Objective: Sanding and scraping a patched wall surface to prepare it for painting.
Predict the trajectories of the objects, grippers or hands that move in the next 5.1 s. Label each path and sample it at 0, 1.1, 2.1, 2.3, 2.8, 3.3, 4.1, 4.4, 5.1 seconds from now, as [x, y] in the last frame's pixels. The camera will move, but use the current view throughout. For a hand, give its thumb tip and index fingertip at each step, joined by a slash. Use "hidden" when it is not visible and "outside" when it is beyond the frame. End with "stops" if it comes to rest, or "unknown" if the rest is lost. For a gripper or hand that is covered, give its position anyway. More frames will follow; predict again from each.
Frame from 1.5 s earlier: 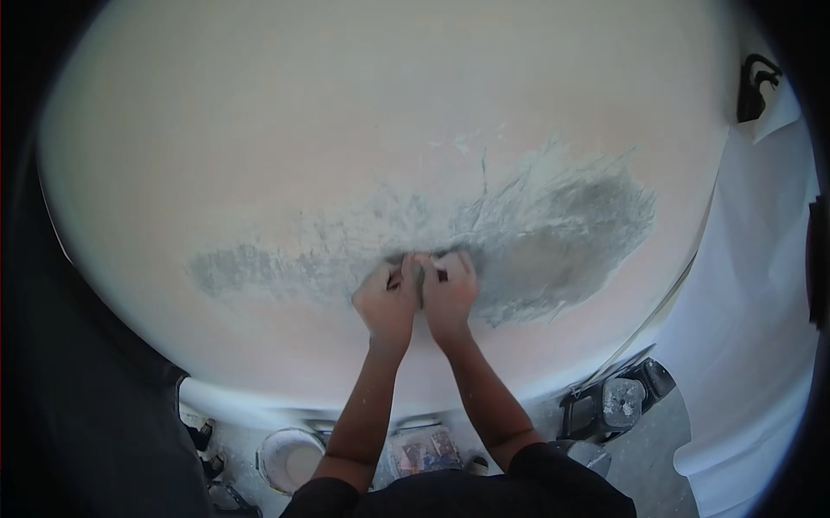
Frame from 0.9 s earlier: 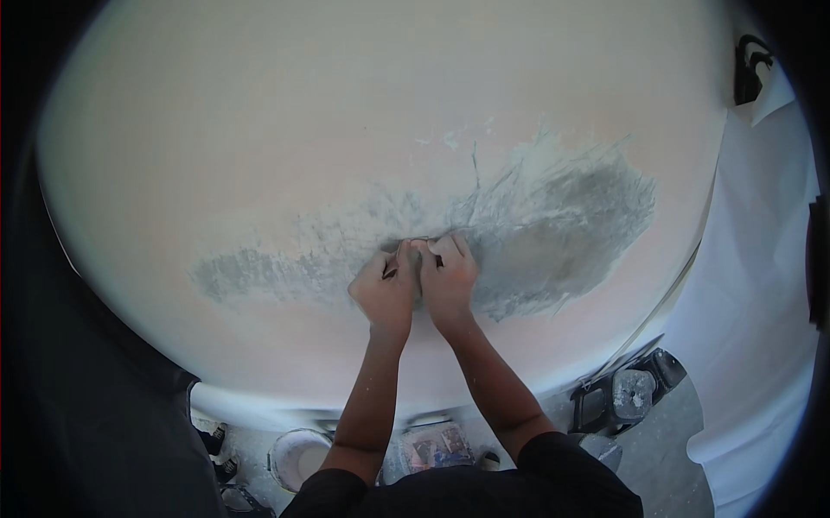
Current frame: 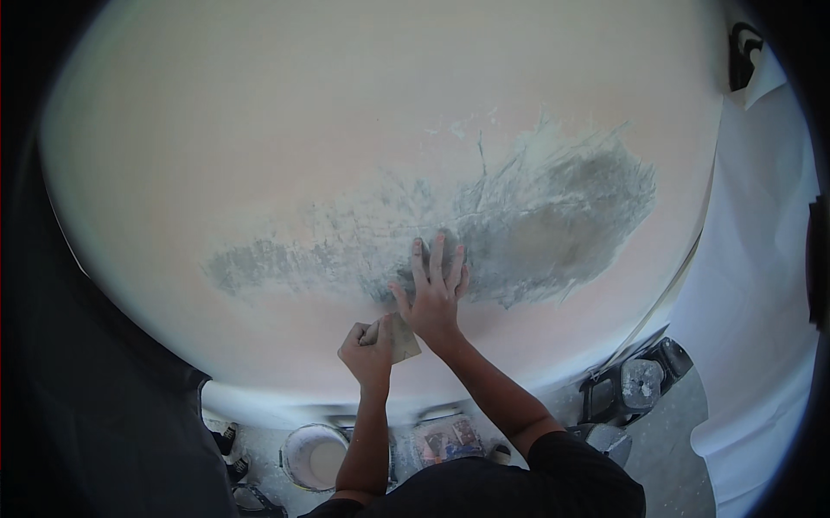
piece of sandpaper: [397, 338] [364, 351] [492, 307] [494, 302] [509, 299] [493, 312] [354, 355] [362, 351] [473, 326]
left hand: [385, 318]/[377, 336] [352, 330]/[349, 348] [484, 287]/[475, 298] [484, 282]/[474, 296] [499, 279]/[490, 291] [484, 292]/[477, 304] [337, 335]/[336, 349] [348, 332]/[346, 343] [470, 308]/[462, 311]
right hand: [397, 283]/[419, 243] [469, 251]/[516, 234] [555, 202]/[595, 175] [513, 215]/[538, 171] [547, 270]/[553, 246] [521, 314]/[554, 292] [417, 334]/[440, 307] [462, 318]/[493, 298] [479, 317]/[486, 316]

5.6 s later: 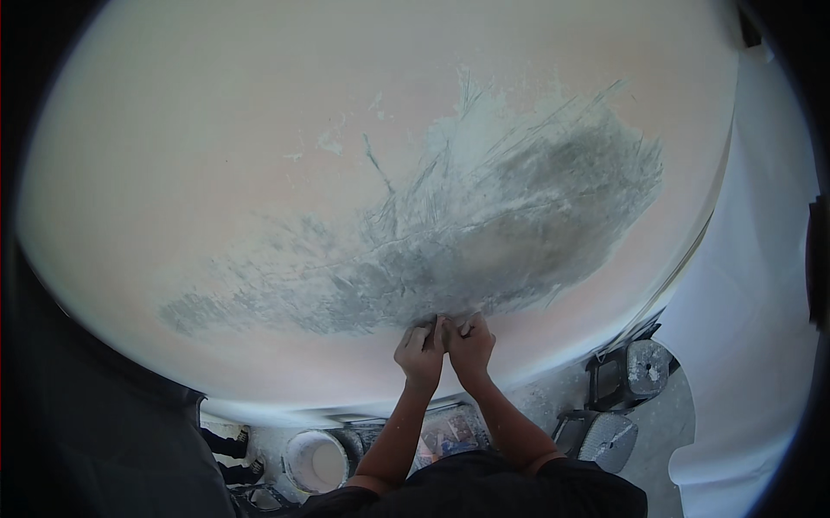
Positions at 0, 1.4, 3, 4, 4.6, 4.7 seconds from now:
piece of sandpaper: [444, 335] [441, 334] [474, 396] [371, 291] [414, 327] [503, 303]
left hand: [439, 320]/[431, 328] [441, 321]/[433, 330] [474, 387]/[466, 388] [307, 352]/[264, 332] [357, 339]/[312, 312] [382, 334]/[336, 305]
right hand: [447, 321]/[465, 334] [445, 321]/[460, 337] [488, 383]/[486, 384] [382, 303]/[381, 274] [433, 339]/[417, 322] [488, 326]/[479, 307]

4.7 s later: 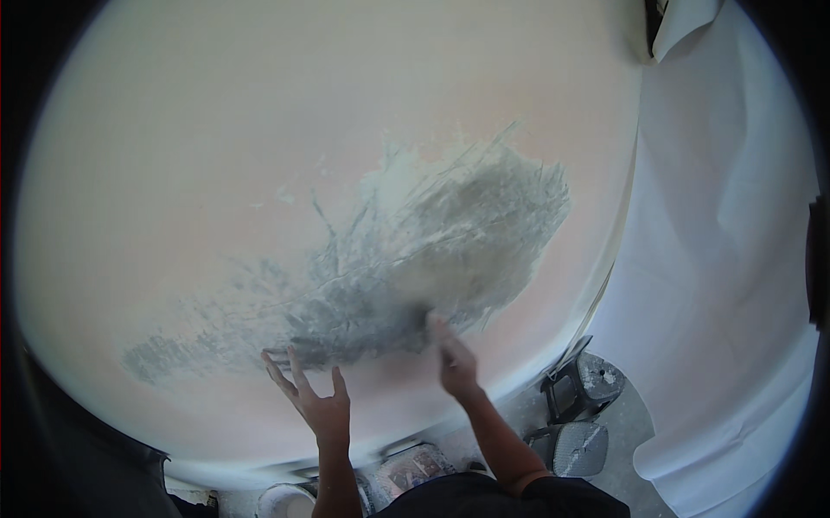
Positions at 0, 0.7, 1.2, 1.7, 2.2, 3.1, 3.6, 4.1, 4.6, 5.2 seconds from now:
piece of sandpaper: [438, 332] [437, 299] [516, 238] [443, 258] [413, 276] [507, 272] [525, 258] [532, 247] [443, 268] [420, 274]
left hand: [333, 372]/[289, 346] [345, 368]/[306, 339] [340, 366]/[307, 336] [344, 369]/[312, 336] [349, 376]/[307, 339] [340, 384]/[295, 349] [333, 373]/[285, 349] [338, 374]/[288, 354] [318, 386]/[281, 356] [284, 398]/[252, 362]
right hand: [429, 354]/[417, 338] [436, 317]/[430, 294] [485, 267]/[486, 245] [432, 282]/[424, 259] [393, 302]/[393, 277] [491, 287]/[503, 266] [512, 276]/[514, 253] [514, 271]/[521, 249] [418, 292]/[429, 264] [379, 306]/[372, 277]

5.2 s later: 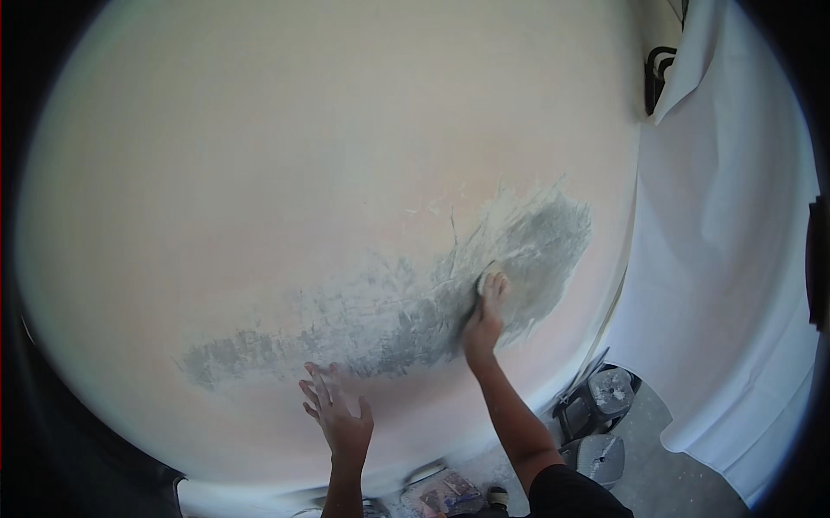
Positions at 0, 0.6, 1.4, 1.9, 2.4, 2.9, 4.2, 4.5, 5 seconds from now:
piece of sandpaper: [492, 285] [460, 302] [461, 307] [441, 294] [512, 253] [535, 282] [544, 245] [470, 275] [414, 325]
left hand: [360, 402]/[333, 367] [352, 400]/[331, 367] [346, 401]/[324, 367] [352, 406]/[327, 375] [367, 401]/[327, 366] [425, 370]/[409, 327] [432, 365]/[416, 328] [402, 382]/[384, 345] [384, 396]/[366, 356]
right hand: [455, 314]/[453, 288] [441, 326]/[438, 301] [484, 303]/[479, 282] [447, 299]/[459, 271] [504, 278]/[503, 256] [530, 296]/[534, 275] [532, 267]/[535, 245] [465, 294]/[471, 268] [432, 334]/[422, 312]

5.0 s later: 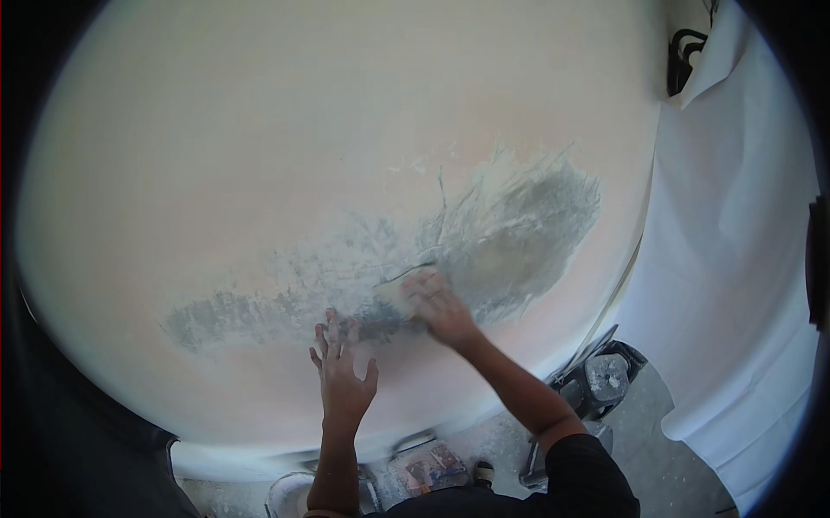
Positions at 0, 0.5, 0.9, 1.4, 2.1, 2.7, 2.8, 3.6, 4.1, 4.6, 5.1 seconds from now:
piece of sandpaper: [406, 291] [482, 262] [418, 334] [442, 345] [431, 341] [366, 370] [373, 361] [400, 301] [394, 301] [465, 275] [458, 279]
left hand: [369, 364]/[353, 321] [354, 364]/[353, 355] [350, 360]/[348, 361] [345, 353]/[347, 364] [429, 339]/[423, 333] [358, 371]/[353, 368] [366, 360]/[360, 357] [355, 332]/[335, 314] [311, 332]/[301, 327] [301, 335]/[299, 335] [301, 340]/[300, 339]
right hand: [425, 302]/[415, 278] [482, 280]/[480, 257] [432, 346]/[422, 326] [458, 354]/[445, 347] [485, 303]/[481, 285] [419, 311]/[424, 280] [418, 304]/[428, 271] [409, 311]/[400, 281] [386, 317]/[384, 289] [431, 305]/[438, 269] [449, 304]/[463, 266]

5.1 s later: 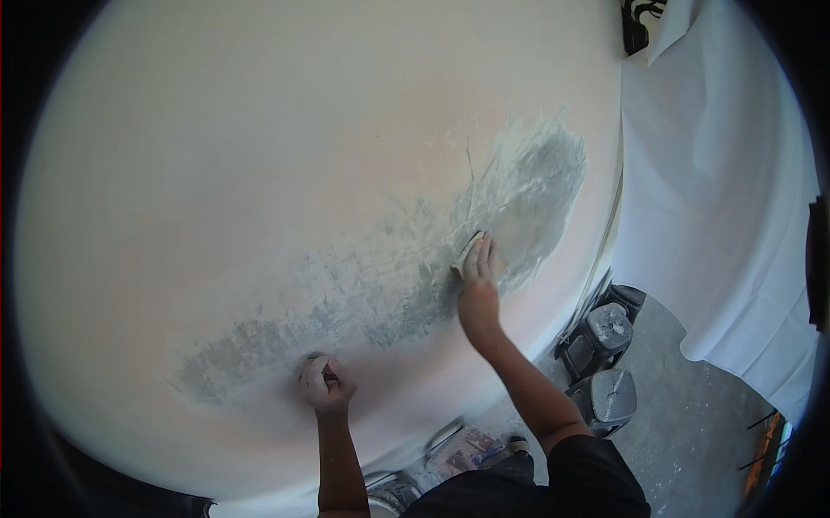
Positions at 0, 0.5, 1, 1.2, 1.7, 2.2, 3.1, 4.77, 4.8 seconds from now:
piece of sandpaper: [473, 255] [467, 247] [463, 252] [470, 249] [487, 235] [513, 302] [429, 279] [428, 280] [423, 282]
left hand: [330, 360]/[328, 360] [328, 361]/[323, 359] [327, 362]/[325, 359] [321, 351]/[324, 349] [333, 360]/[337, 363] [420, 274]/[403, 294] [399, 287]/[391, 314] [400, 288]/[398, 311] [400, 288]/[397, 311]
right hand: [469, 282]/[476, 242] [457, 272]/[468, 235] [405, 312]/[399, 282] [400, 306]/[397, 279] [423, 294]/[415, 269] [512, 313]/[501, 301] [424, 289]/[434, 284] [439, 276]/[430, 272] [437, 284]/[427, 282]

